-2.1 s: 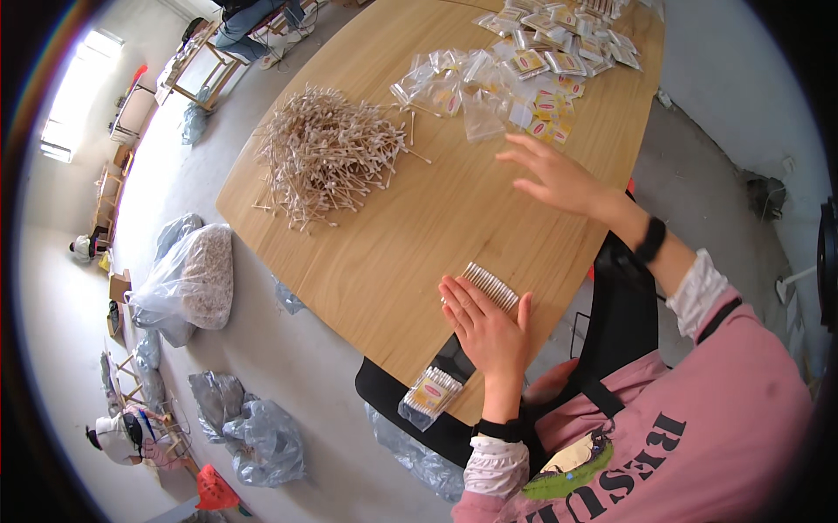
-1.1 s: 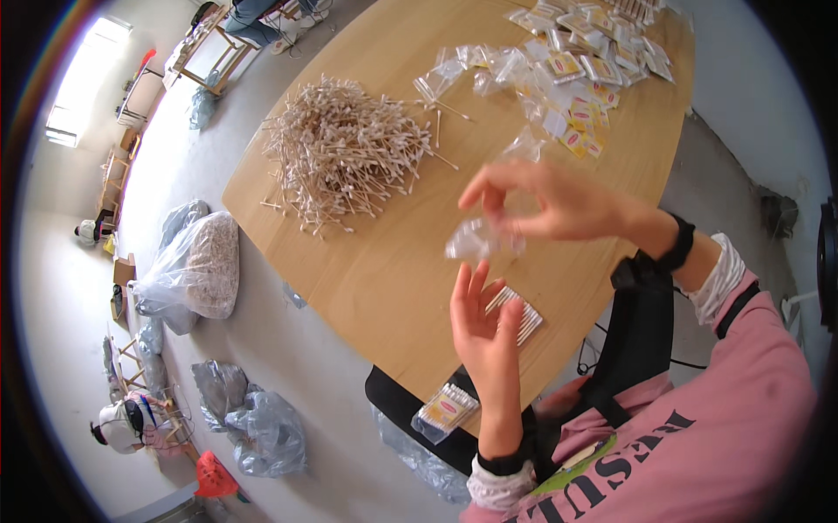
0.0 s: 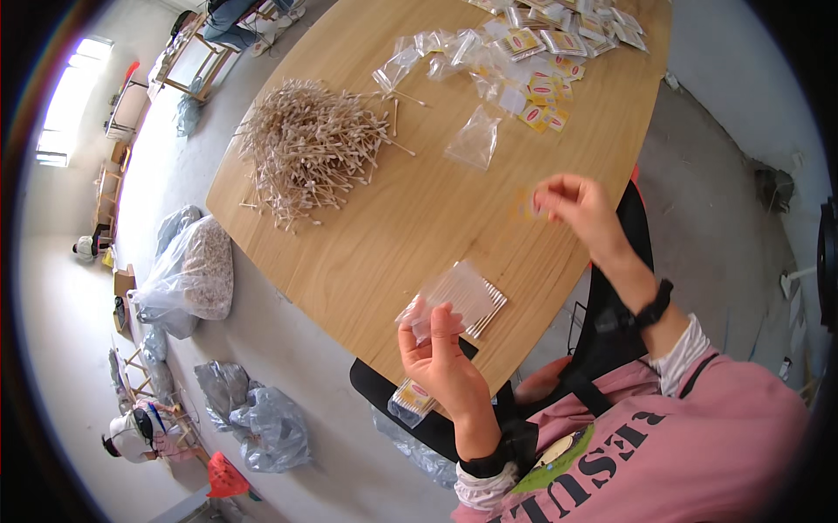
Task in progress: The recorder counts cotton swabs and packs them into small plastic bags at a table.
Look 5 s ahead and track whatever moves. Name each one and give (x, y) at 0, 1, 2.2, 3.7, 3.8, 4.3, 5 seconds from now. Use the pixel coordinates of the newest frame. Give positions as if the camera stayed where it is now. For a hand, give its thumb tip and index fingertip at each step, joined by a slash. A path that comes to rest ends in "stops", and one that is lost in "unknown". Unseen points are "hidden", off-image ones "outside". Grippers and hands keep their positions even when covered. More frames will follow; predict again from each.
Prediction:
small clear plastic bag: (435, 303) (484, 308) (420, 109) stops
small clear plastic bag: hidden hidden (438, 271) (474, 285) (472, 288) (440, 308) (476, 110)
yellow paper label: (526, 203) (518, 132) stops
yellow paper label: hidden hidden hidden (494, 282) (491, 284) (524, 197) (536, 152)
left hand: (432, 312)/(417, 304) (449, 306)/(455, 316) (458, 272)/(445, 263) (469, 292)/(475, 287) (464, 295)/(472, 289) (428, 319)/(436, 313) (461, 334)/(426, 316)
right hand: (538, 198)/(533, 193) (504, 279)/(510, 279) (517, 233)/(504, 215) (499, 269)/(490, 250) (503, 269)/(495, 252) (534, 196)/(540, 204) (485, 125)/(486, 107)

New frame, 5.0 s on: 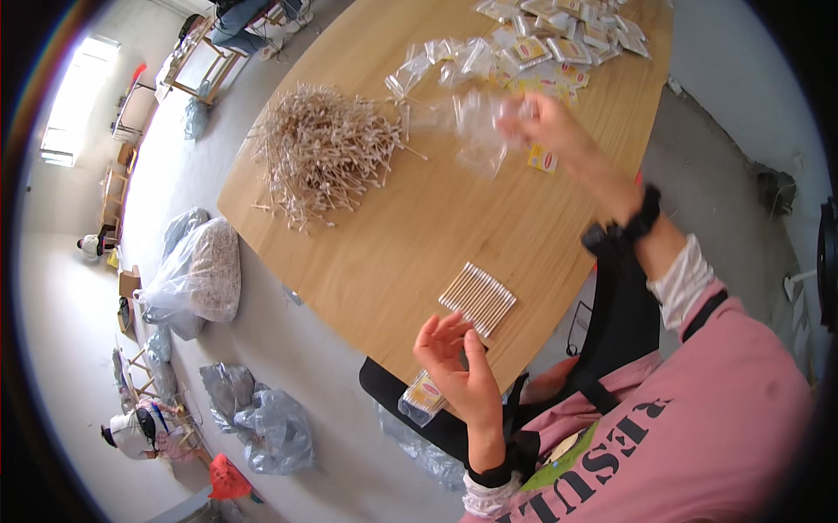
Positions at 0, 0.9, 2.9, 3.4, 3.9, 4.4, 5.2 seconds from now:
left hand: (471, 333)/(437, 316) (534, 298)/(451, 278) unknown
right hand: (493, 132)/(493, 115) (517, 267)/(497, 258) (517, 279)/(511, 287) (519, 275)/(506, 280) (513, 309)/(488, 269) (494, 327)/(467, 266) (484, 250)/(451, 231)

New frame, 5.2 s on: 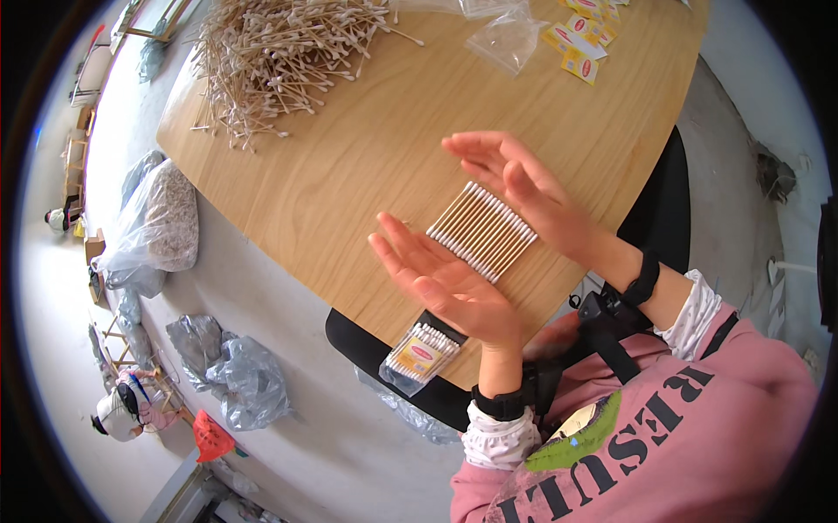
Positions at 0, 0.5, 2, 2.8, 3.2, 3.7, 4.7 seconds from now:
left hand: (407, 285)/(374, 235) (561, 247)/(452, 208) (558, 242)/(451, 203) unknown
right hand: (520, 165)/(459, 138) (584, 151)/(528, 115) (555, 216)/(549, 229) (551, 212)/(545, 225) (548, 212)/(545, 224) (549, 209)/(538, 223) (549, 215)/(545, 227)

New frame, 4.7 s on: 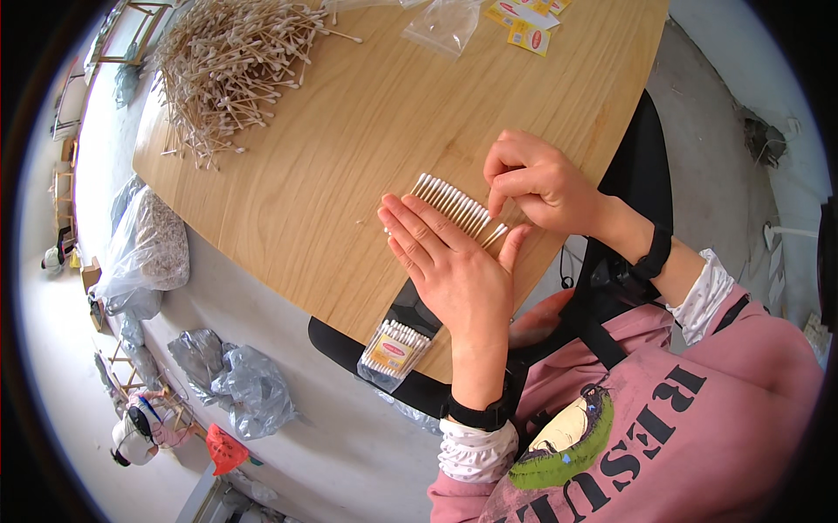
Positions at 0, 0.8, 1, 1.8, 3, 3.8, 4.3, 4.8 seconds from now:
row of cotton swabs: (453, 213) (453, 213) (453, 213) (453, 212) (454, 213) (457, 215) (472, 225) (473, 227)
right hand: (512, 198)/(508, 211) (516, 195)/(503, 209) (516, 193)/(500, 209) (503, 191)/(497, 206) (498, 193)/(494, 206) (494, 187)/(483, 197) (487, 186)/(472, 193) (483, 186)/(469, 190)

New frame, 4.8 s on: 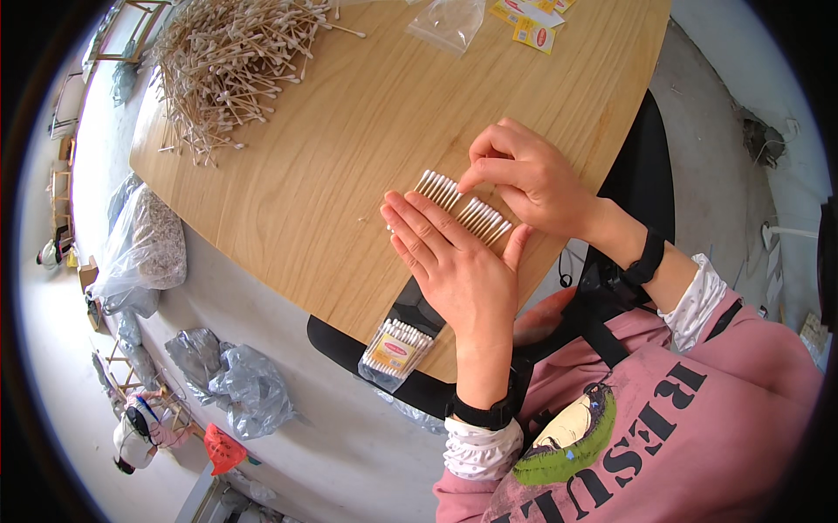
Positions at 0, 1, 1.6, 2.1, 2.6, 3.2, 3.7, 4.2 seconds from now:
row of cotton swabs: (478, 224) (470, 238) (431, 271) (433, 280) (424, 293) (416, 316) (431, 306) hidden
small bunch of cotton swabs: (436, 191) (391, 172) (395, 166) stops
labelled bag of cotton swabs: (394, 353) (394, 353) (394, 353) (394, 353) (409, 328) (402, 337) (400, 342) (384, 365)
right hand: (488, 182)/(474, 187) (425, 162)/(413, 146) (404, 241)/(364, 201) (397, 253)/(355, 231) (389, 271)/(349, 252) (383, 300)/(343, 278) (398, 297)/(361, 260) (398, 327)/(364, 274)

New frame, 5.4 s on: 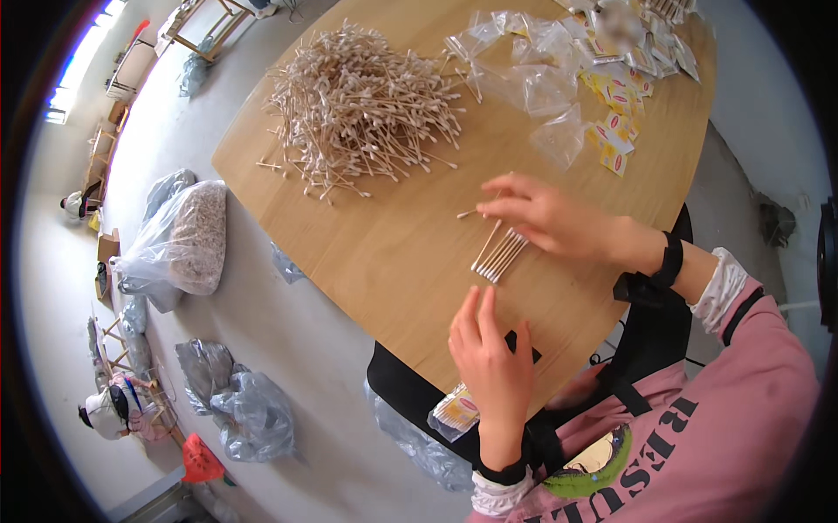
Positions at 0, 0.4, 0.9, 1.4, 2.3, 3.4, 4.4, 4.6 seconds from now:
small bunch of cotton swabs: (501, 254) (505, 249) (518, 247) (524, 271) (526, 282) (526, 282) (526, 282) (527, 274)
single cotton swab: (474, 212) (500, 213) (496, 189) hidden hidden hidden hidden hidden
handful of loose cotton swabs: hidden hidden hidden (409, 132) (409, 138) (473, 245) (492, 239) (488, 238)
left hand: (521, 328)/(495, 295) (513, 266)/(478, 216) (513, 279)/(502, 244) (554, 279)/(496, 254) (547, 287)/(488, 260) (469, 261)/(460, 243) (526, 274)/(461, 246) (555, 268)/(472, 238)
right hand: (513, 228)/(487, 212) (524, 216)/(504, 201) (520, 185)/(519, 183) (411, 156)/(412, 134) (407, 168)/(407, 152) (487, 243)/(484, 236) (531, 219)/(509, 216) (567, 216)/(549, 203)

